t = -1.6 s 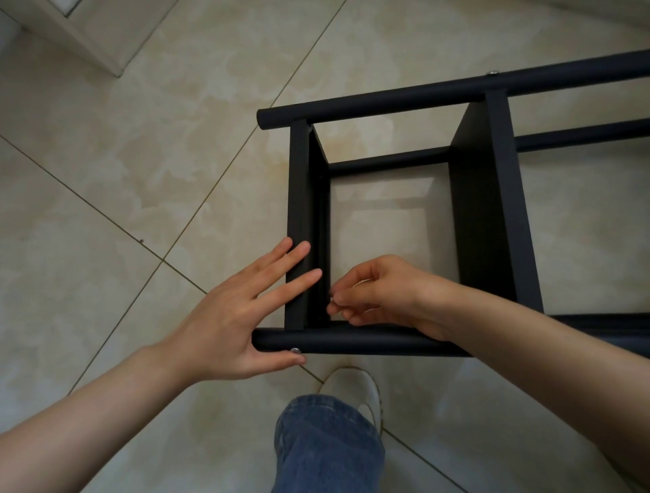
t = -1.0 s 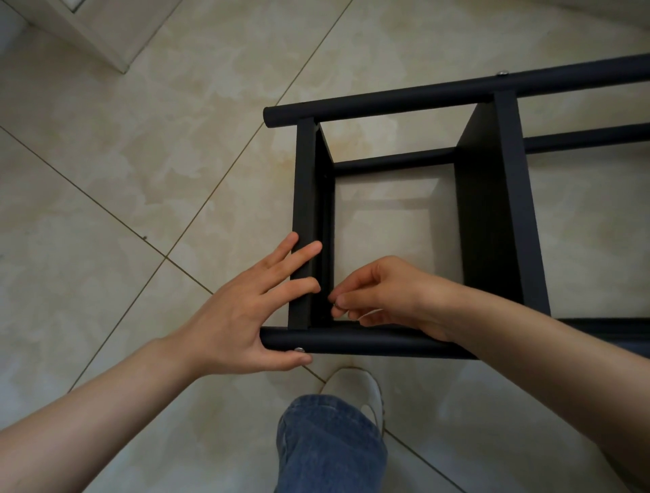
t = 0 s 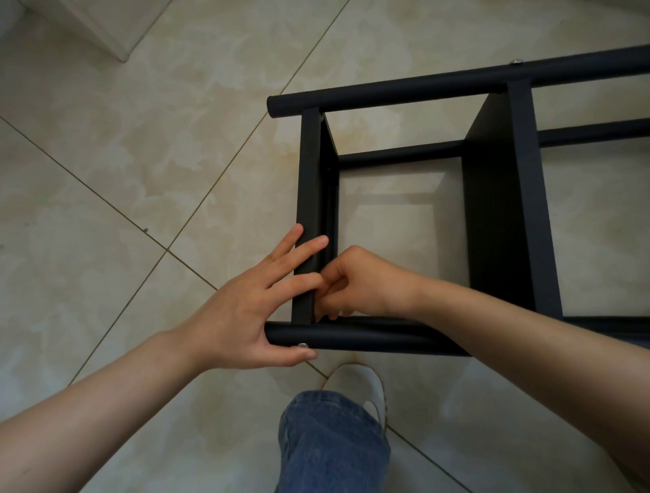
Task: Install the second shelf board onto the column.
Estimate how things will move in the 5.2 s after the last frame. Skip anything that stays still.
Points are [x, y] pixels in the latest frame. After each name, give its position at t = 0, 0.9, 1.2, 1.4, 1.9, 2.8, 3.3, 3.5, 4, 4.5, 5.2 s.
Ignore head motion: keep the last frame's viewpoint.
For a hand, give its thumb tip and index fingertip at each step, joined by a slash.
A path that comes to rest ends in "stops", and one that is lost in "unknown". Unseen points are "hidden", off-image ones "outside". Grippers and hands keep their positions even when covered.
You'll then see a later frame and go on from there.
left hand: [321, 349]/[329, 285] [321, 347]/[328, 285] [321, 347]/[328, 285] [321, 348]/[328, 285] [322, 346]/[327, 285] [319, 346]/[328, 256] stops
right hand: [315, 309]/[311, 312] [308, 316]/[309, 319] [311, 317]/[315, 318] [308, 319]/[310, 321] [309, 316]/[310, 319] [312, 317]/[315, 316] [313, 318]/[319, 321] [313, 317]/[319, 320] [310, 316]/[322, 326] [305, 313]/[318, 324] [308, 313]/[315, 320]

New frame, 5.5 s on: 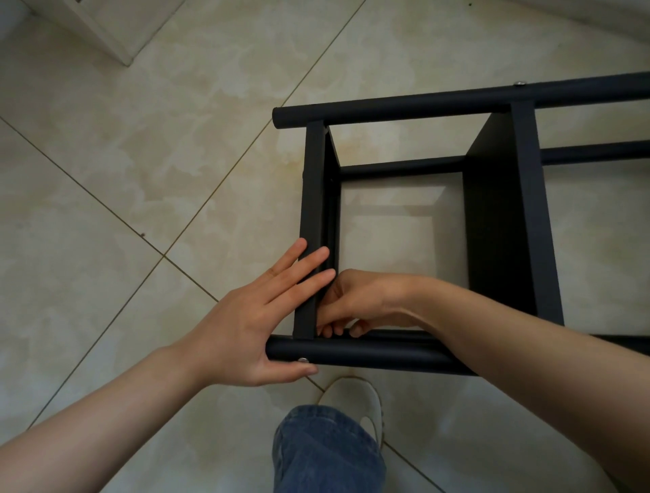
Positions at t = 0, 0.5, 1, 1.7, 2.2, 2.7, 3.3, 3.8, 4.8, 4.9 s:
black three-tier shelf rack: [506, 234] [505, 234] [504, 231] [505, 233] [514, 228] [536, 240] [596, 224] outside hidden hidden
left hand: [321, 360]/[329, 267] [321, 361]/[330, 268] [321, 361]/[331, 266] [322, 358]/[318, 266] [335, 358]/[307, 293] [302, 323]/[306, 279] [306, 311]/[313, 252] unknown
right hand: [308, 327]/[318, 337] [311, 329]/[317, 335] [313, 329]/[315, 336] [314, 331]/[316, 341] [343, 317]/[334, 329] [440, 342]/[416, 322] [530, 333]/[493, 307] outside unknown

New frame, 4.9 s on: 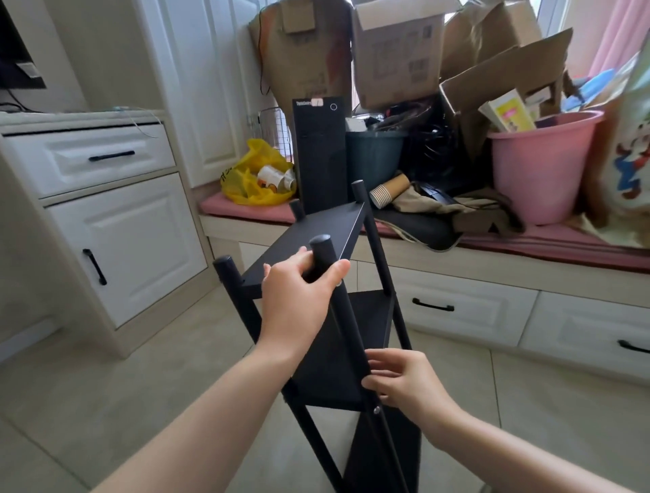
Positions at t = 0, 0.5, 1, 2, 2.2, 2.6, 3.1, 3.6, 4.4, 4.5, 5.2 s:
black three-tier shelf rack: [345, 346] [354, 364] [367, 364] [356, 347] [360, 345] [359, 354] [361, 363] [374, 382] [406, 399] [405, 400] [396, 406]
left hand: [344, 258]/[340, 266] [338, 267]/[338, 269] [351, 292]/[355, 279] [300, 266]/[299, 238] [280, 268]/[286, 242] [255, 262]/[255, 238] [252, 277]/[243, 258] [416, 322]/[417, 319] [439, 327]/[448, 325] [437, 329]/[447, 330] [429, 323]/[439, 328]
right hand: [367, 387]/[356, 362] [388, 369]/[389, 329] [436, 301]/[448, 288] [453, 293]/[454, 285] [452, 299]/[455, 290] [443, 326]/[451, 317] [434, 349]/[441, 341] [435, 352]/[441, 346] [434, 373]/[453, 365] [429, 374]/[450, 366] [411, 375]/[434, 367]

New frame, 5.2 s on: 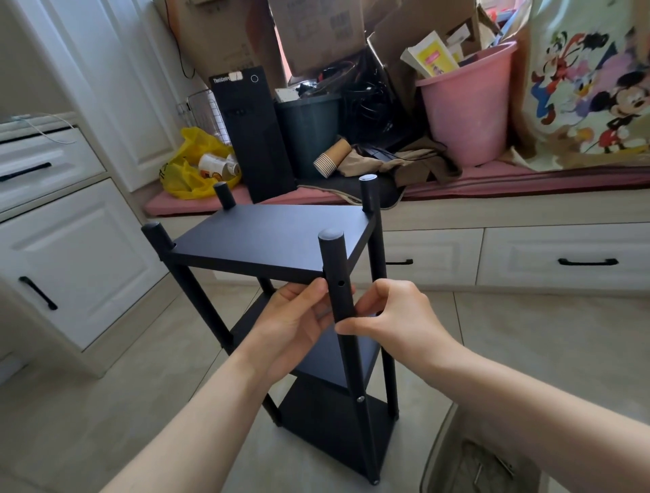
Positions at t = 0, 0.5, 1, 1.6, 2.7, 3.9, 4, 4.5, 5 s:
black three-tier shelf rack: [317, 358] [316, 360] [303, 335] [305, 344] [335, 346] [341, 339] [343, 338] [335, 348] [329, 353]
long silver bolt: hidden hidden hidden hidden hidden hidden hidden [417, 453] [409, 405]
left hand: [331, 274]/[349, 278] [331, 273]/[350, 276] [364, 266]/[375, 258] [373, 273]/[382, 259] [370, 273]/[382, 263] [367, 277]/[381, 271] [367, 280]/[381, 271] [366, 275]/[381, 267] [350, 260]/[379, 265]
right hand: [332, 327]/[356, 315] [337, 323]/[353, 310] [375, 307]/[382, 293] [404, 382]/[418, 394] outside [450, 464]/[451, 458] [452, 470]/[449, 468] [420, 446]/[426, 446] [383, 389]/[403, 388]

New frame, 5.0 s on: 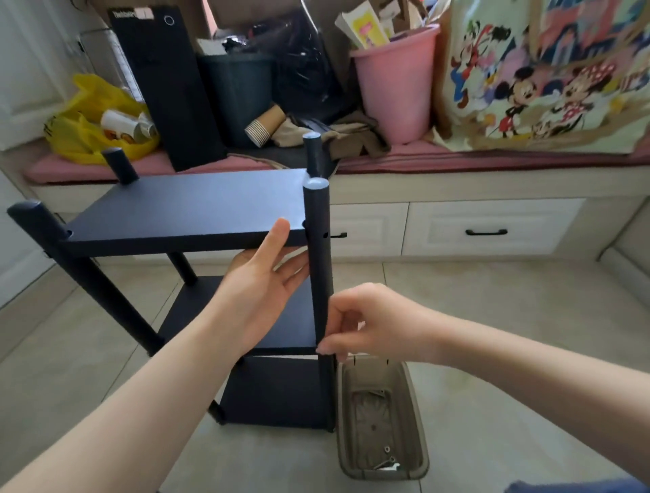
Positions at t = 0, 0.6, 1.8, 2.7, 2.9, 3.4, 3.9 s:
black three-tier shelf rack: [264, 317] [249, 312] [246, 316] [244, 317] [243, 319] stops
long silver bolt: [342, 362] [321, 241] [331, 249] [326, 245] stops
left hand: [283, 221]/[314, 229] [287, 231]/[314, 238] [297, 238]/[317, 233] stops
right hand: [317, 347]/[337, 343] [326, 251]/[340, 254] [332, 267]/[340, 259] [321, 257]/[328, 252] [322, 255]/[327, 249] [315, 252]/[331, 248] [326, 249]/[330, 249]

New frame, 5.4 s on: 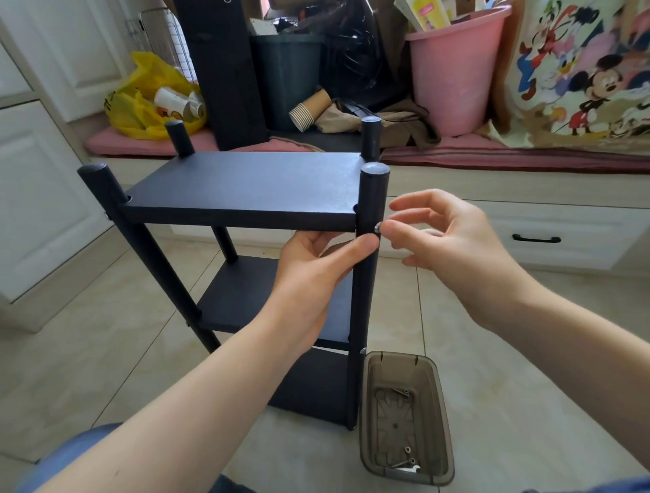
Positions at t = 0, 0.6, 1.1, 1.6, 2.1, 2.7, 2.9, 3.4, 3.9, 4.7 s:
black three-tier shelf rack: [276, 301] [284, 301] [286, 303] [294, 295] [301, 293] [297, 293] [293, 296] [284, 301] [296, 302] [308, 294]
small silver nut: hidden hidden hidden hidden hidden hidden hidden [396, 221] [392, 188] [390, 178]
translucent gray plastic bin: [404, 417] [404, 417] [404, 417] [404, 417] [415, 409] [438, 401] [447, 409] stops
left hand: [375, 242]/[368, 220] [381, 233]/[349, 214] [381, 233]/[350, 211] [373, 236]/[361, 219] [371, 233]/[360, 216] [373, 234]/[361, 218] [375, 235]/[364, 218] [376, 225]/[358, 217] [372, 222]/[335, 270] [399, 207]/[375, 204]
right hand: [379, 222]/[387, 207] [391, 251]/[382, 248] [401, 391]/[402, 393] [406, 434]/[401, 432] [420, 436]/[413, 435] [421, 396]/[416, 395] [405, 365]/[409, 367] [406, 210]/[390, 222] [388, 182]/[387, 195] [387, 167]/[380, 182]

